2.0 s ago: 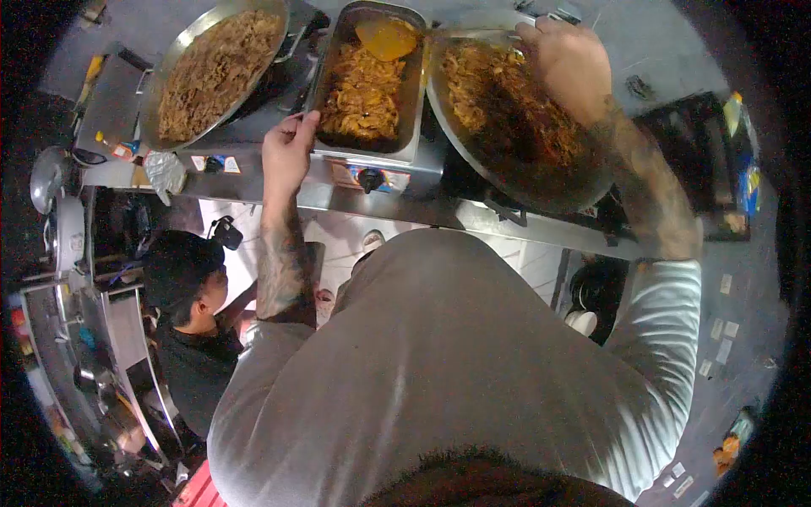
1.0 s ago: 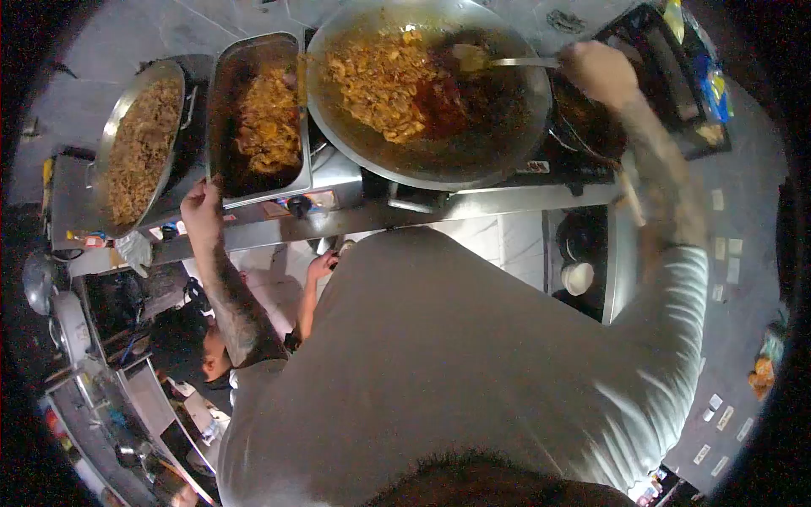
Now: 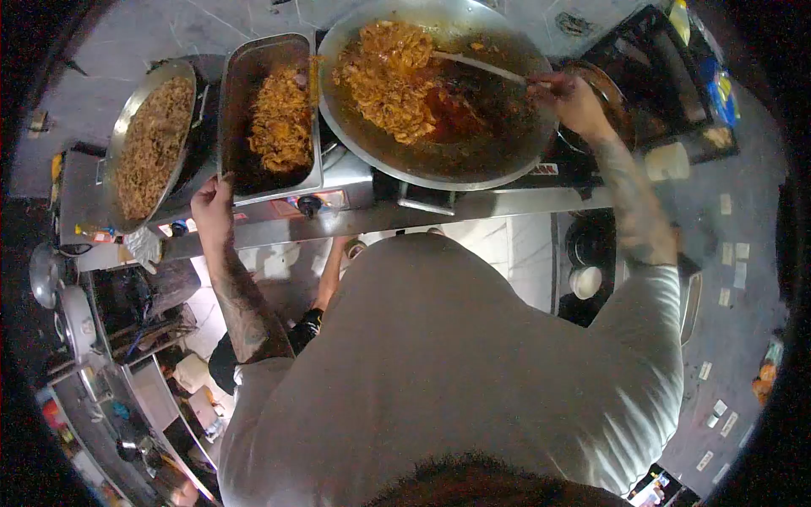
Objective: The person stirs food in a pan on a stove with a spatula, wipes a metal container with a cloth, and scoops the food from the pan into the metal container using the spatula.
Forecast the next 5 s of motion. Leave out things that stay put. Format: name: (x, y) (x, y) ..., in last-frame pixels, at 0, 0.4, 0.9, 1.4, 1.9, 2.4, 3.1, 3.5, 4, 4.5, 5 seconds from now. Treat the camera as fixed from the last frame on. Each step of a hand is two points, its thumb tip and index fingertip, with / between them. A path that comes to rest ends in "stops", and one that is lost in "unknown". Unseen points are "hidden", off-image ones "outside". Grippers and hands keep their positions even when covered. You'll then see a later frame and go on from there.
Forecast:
long metal spatula: (466, 61) (487, 83) (458, 53) (276, 66) (454, 36) (545, 102) (448, 78) (445, 67) (480, 68) (467, 70) (291, 95)
orange stir-fried meat: (388, 79) (402, 85) (385, 82) (384, 94) (384, 94) (384, 94) (382, 88) (383, 83) (395, 83) (386, 85) (359, 110)
right hand: (540, 93)/(539, 84) (564, 115)/(563, 104) (549, 71)/(543, 62) (340, 26)/(349, 19) (552, 35)/(546, 25) (602, 90)/(605, 78) (501, 96)/(502, 87) (507, 88)/(510, 78) (557, 103)/(552, 94) (548, 90)/(541, 83) (369, 46)/(356, 40)

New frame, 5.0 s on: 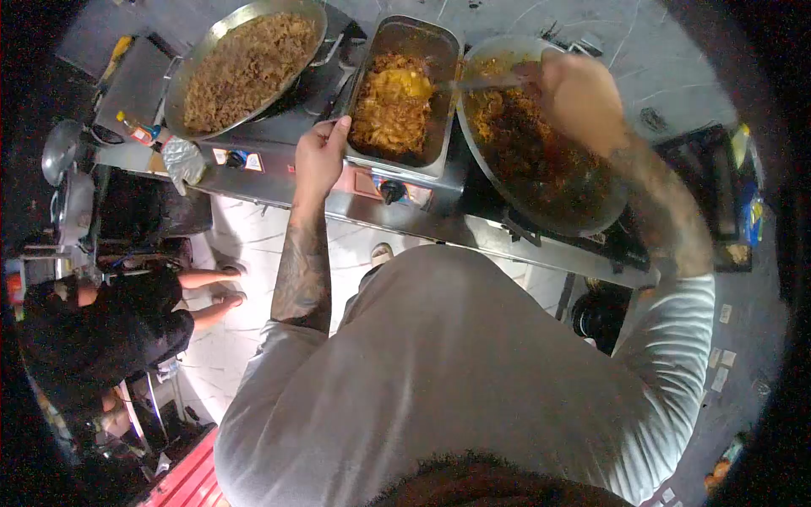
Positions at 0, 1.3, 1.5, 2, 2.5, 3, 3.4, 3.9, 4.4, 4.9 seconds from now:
long metal spatula: (459, 85) (595, 206) (548, 165) (567, 124) (576, 121) (591, 142) (592, 117) (483, 77) (487, 65) (612, 118)
orange stir-fried meat: (513, 129) (523, 123) (514, 112) (524, 107) (526, 99) (536, 110) (531, 82) (523, 108) stops
left hand: (350, 120)/(343, 143) (352, 120)/(352, 136) (353, 122)/(354, 140) (349, 124)/(347, 145) (358, 119)/(357, 134) (353, 119)/(347, 142) (353, 122)/(346, 145) (351, 120)/(346, 138) (350, 122)/(346, 144) (357, 119)/(356, 137)
right hand: (547, 84)/(537, 73) (646, 229)/(642, 223) (602, 208)/(599, 197) (604, 165)/(604, 154) (619, 180)/(623, 173) (630, 203)/(632, 192) (646, 183)/(648, 170) (561, 104)/(557, 89) (570, 105)/(560, 88) (665, 159)/(667, 146)

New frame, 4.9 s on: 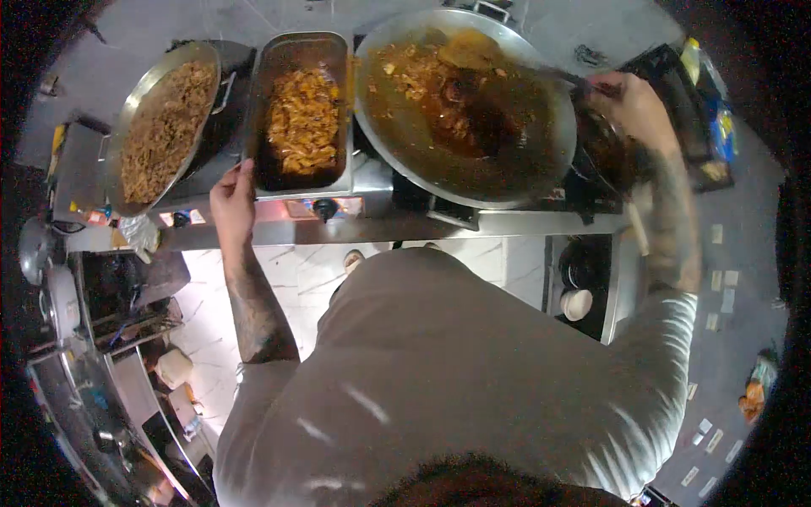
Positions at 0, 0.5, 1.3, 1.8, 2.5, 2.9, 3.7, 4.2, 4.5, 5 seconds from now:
long metal spatula: (526, 68) (518, 100) (491, 87) (493, 101) (324, 68) (347, 90) (567, 124) (490, 107) (449, 89) (489, 94)
orange stir-fried meat: (433, 89) (440, 87) (429, 80) (432, 86) (304, 122) stops
left hand: (254, 160)/(261, 176) (249, 162)/(259, 178) (252, 160)/(258, 183) (255, 166)/(258, 176) (253, 165)/(256, 184) (253, 169)/(255, 190) stops
right hand: (599, 97)/(598, 81) (580, 128)/(578, 114) (559, 121)/(556, 108) (567, 137)/(561, 124) (396, 65)/(399, 62) (452, 107)/(429, 90) (626, 144)/(630, 132) (551, 125)/(549, 113) (517, 108)/(512, 99) (554, 116)/(552, 101)

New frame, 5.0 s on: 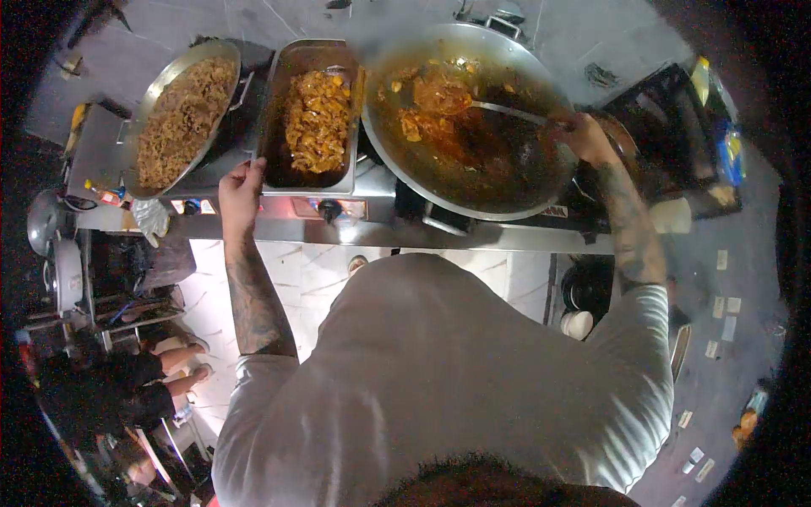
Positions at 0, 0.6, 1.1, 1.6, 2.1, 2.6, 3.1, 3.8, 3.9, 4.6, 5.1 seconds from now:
long metal spatula: (494, 108) (424, 69) (360, 79) (538, 97) (493, 104) (449, 96) (456, 73) (480, 65) (512, 93) (453, 110) (450, 98)
right hand: (558, 132)/(557, 117) (514, 74)/(505, 61) (441, 60)/(426, 49) (617, 117)/(611, 106) (560, 120)/(559, 110) (520, 125)/(510, 115) (536, 99)/(529, 87) (565, 83)/(560, 69) (587, 109)/(584, 98) (533, 121)/(523, 115) (525, 120)/(517, 110)

